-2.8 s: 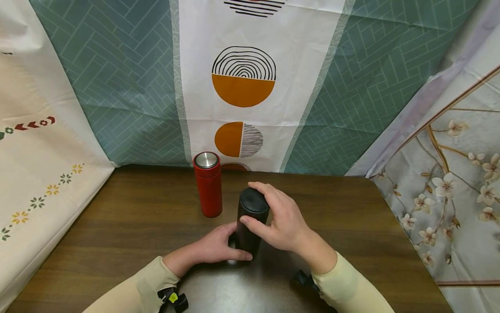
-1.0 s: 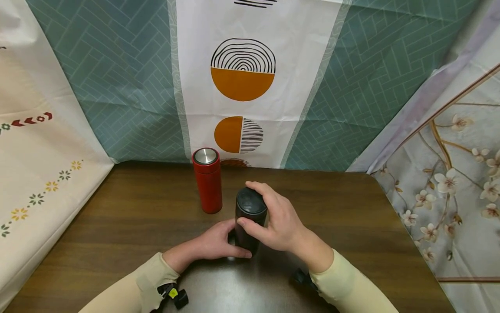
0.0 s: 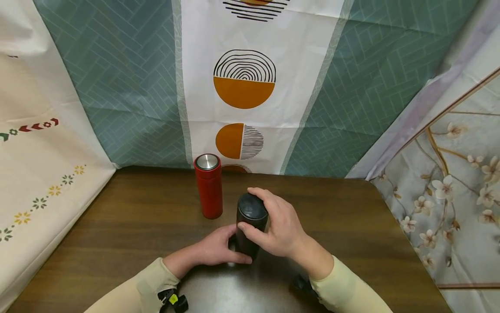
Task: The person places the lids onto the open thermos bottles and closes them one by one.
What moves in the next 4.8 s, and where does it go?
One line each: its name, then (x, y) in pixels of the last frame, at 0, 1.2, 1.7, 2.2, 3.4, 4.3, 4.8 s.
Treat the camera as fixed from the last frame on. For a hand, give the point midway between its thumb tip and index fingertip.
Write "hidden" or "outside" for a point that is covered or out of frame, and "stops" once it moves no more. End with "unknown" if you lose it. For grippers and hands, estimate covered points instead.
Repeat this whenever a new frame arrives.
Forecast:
black thermos bottle: (248, 239) (250, 234) (249, 234) (248, 235) (249, 233) (249, 233) (247, 227)
black thermos lid: (252, 210) (255, 205) (253, 205) (253, 205) (255, 204) (254, 204) (252, 199)
left hand: (251, 245) (254, 241) (250, 237) (240, 239) (222, 243) (238, 238) (245, 236)
right hand: (242, 206) (246, 201) (244, 201) (245, 203) (257, 216) (251, 212) (246, 204)

